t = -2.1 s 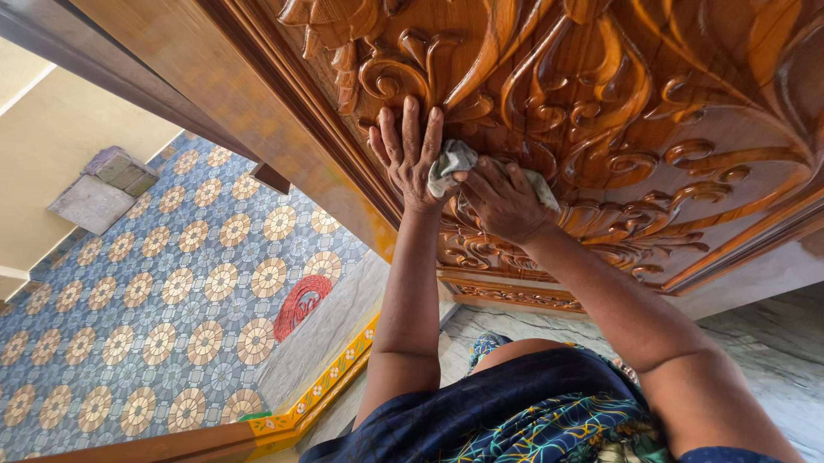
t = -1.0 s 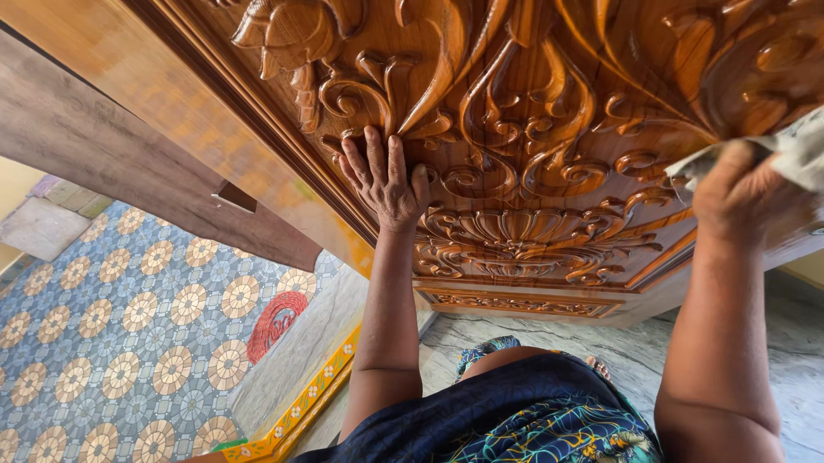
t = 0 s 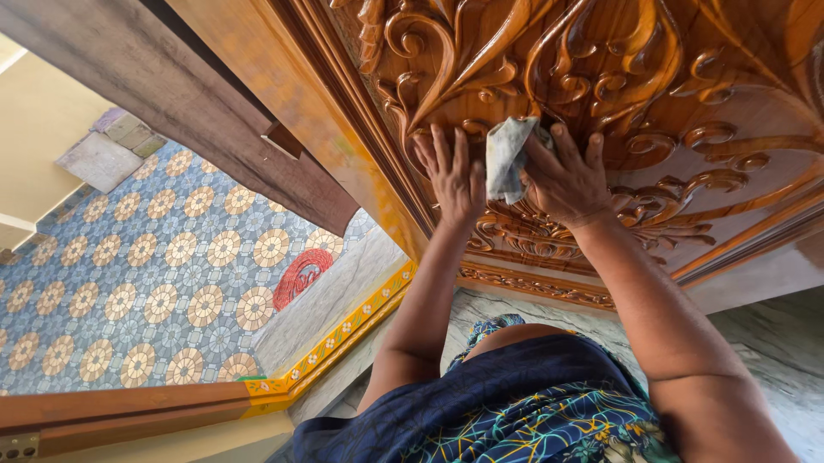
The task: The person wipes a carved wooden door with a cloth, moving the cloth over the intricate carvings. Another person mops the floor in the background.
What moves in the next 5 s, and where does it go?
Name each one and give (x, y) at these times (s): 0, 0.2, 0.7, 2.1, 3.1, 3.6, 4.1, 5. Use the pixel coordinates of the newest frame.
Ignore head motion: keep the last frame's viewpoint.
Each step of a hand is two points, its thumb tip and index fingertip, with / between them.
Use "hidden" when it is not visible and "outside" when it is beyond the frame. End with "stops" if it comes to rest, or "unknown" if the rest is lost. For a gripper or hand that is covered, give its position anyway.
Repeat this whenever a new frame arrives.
pale grey cleaning cloth: (512, 154) (522, 168) (525, 193) (582, 220) (630, 44) (580, 9) (557, 131) (552, 116)
left hand: (475, 160)/(458, 124) (521, 223)/(496, 171) (500, 203)/(503, 196) (512, 199)/(528, 176) outside outside (561, 153)/(560, 121) (554, 146)/(537, 96)
right hand: (513, 169)/(512, 143) (527, 182)/(524, 159) (551, 219)/(550, 211) (629, 206)/(623, 194) outside (665, 11)/outside (577, 160)/(616, 123) (567, 160)/(623, 103)

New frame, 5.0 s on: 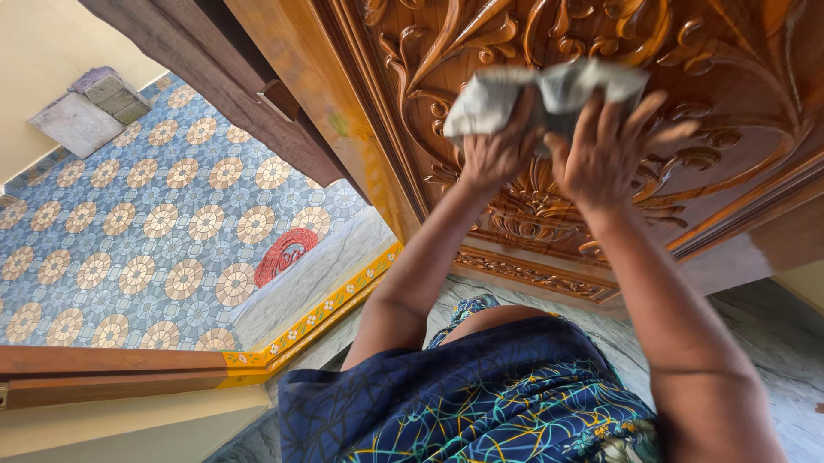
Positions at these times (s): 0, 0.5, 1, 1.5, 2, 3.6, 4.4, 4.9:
pale grey cleaning cloth: (541, 99) (511, 67) (474, 27) (469, 95) (474, 151) (435, 10) (465, 166) (475, 186)

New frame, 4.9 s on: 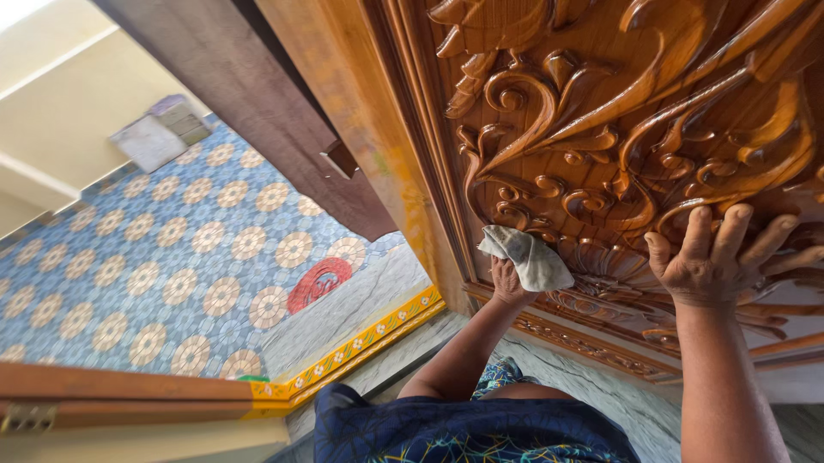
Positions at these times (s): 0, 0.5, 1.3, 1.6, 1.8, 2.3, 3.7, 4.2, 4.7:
pale grey cleaning cloth: (528, 257) (518, 178) (651, 84) (609, 181) (587, 225) (577, 271) (813, 65) (641, 177) (644, 259)
left hand: (547, 268)/(536, 243) (548, 190)/(525, 157) (702, 131)/(663, 54) (633, 200)/(626, 155) (614, 237)/(613, 211) (593, 285)/(589, 253) (811, 38)/(779, 1) (685, 222)/(669, 159) (647, 268)/(658, 238)
right hand: (654, 240)/(699, 207) (637, 240)/(675, 215) (630, 254)/(664, 215) (653, 264)/(712, 270) (655, 267)/(685, 242) (643, 252)/(679, 225) (659, 258)/(694, 229) (652, 259)/(693, 231) (670, 279)/(702, 249)

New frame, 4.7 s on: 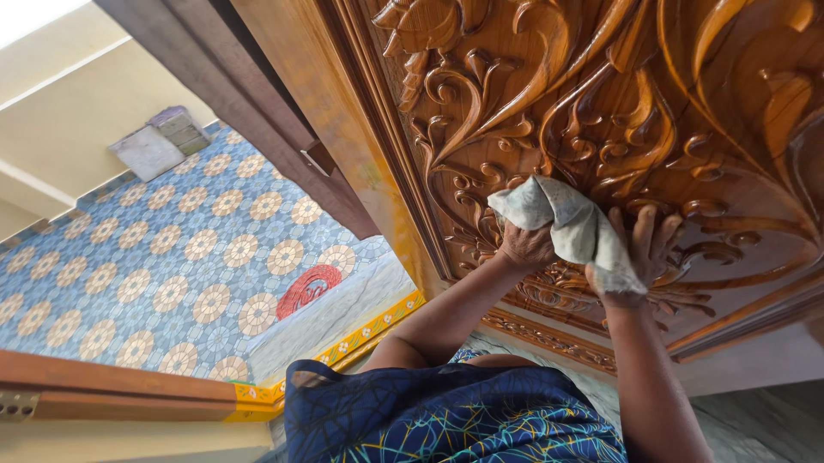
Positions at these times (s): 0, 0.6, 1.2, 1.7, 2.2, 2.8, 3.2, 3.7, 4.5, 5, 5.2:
pale grey cleaning cloth: (566, 223) (544, 231) (548, 222) (575, 172) (627, 79) (593, 193) (587, 249) (652, 254) hidden hidden (791, 122)
left hand: (571, 231)/(576, 202) (539, 271)/(551, 245) (507, 234)/(512, 217) (519, 173)/(508, 135) (519, 178)/(506, 144) (519, 180)/(504, 147) (520, 184)/(509, 151) (519, 179)/(510, 145) (513, 181)/(501, 147) (507, 176)/(493, 143) (508, 177)/(492, 143)
right hand: (590, 239)/(614, 210) (505, 275)/(527, 233) (563, 208)/(596, 187) unknown

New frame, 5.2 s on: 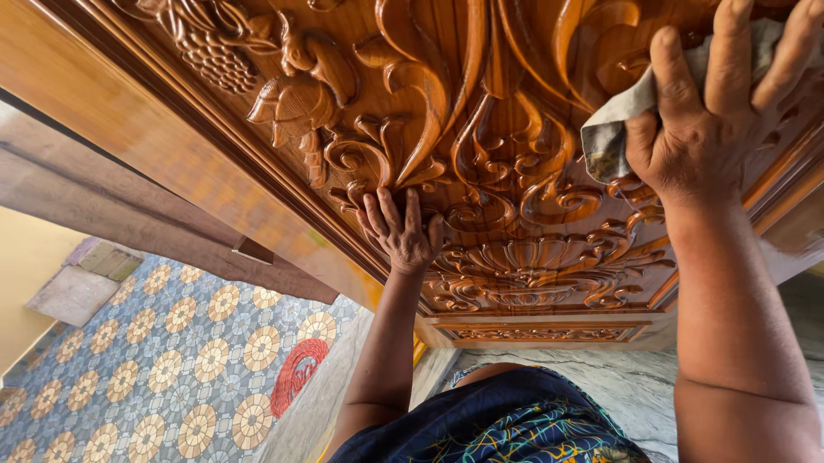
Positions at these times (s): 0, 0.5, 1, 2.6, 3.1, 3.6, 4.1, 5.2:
pale grey cleaning cloth: (644, 109) (667, 180) (646, 245) (622, 16) (637, 139) (624, 199) (605, 254) (508, 159)
right hand: (631, 106)/(658, 41) (667, 171)/(693, 125) (651, 243)/(673, 214) (658, 14)/outside (636, 136)/(698, 80) (617, 204)/(656, 159) (599, 252)/(626, 233) (515, 162)/(538, 112)

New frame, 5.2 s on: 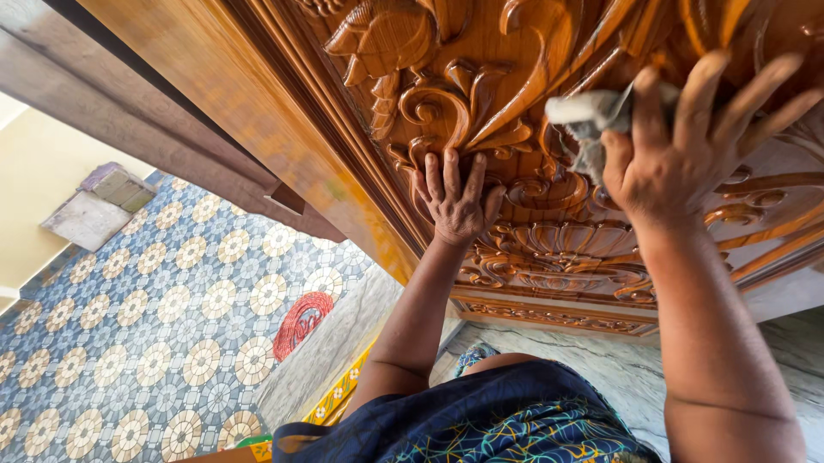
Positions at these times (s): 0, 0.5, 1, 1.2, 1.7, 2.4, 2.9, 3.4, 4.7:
pale grey cleaning cloth: (603, 122) (573, 215) (565, 246) (564, 248) (528, 258) (504, 288) (490, 267) (494, 287) (441, 265)
left hand: (501, 186)/(480, 155) (497, 188)/(478, 157) (540, 275)/(527, 235) (552, 280)/(532, 237) (500, 251)/(504, 239) (466, 234)/(474, 222) (447, 238)/(451, 224) (451, 239)/(455, 219) (495, 229)/(452, 203)
right hand: (614, 126)/(653, 69) (578, 223)/(587, 194) (574, 250)/(568, 232) (582, 247)/(575, 238) (561, 254)/(559, 235) (523, 271)/(522, 250) (512, 291)/(529, 289) (512, 292)/(514, 285) (594, 208)/(607, 179)

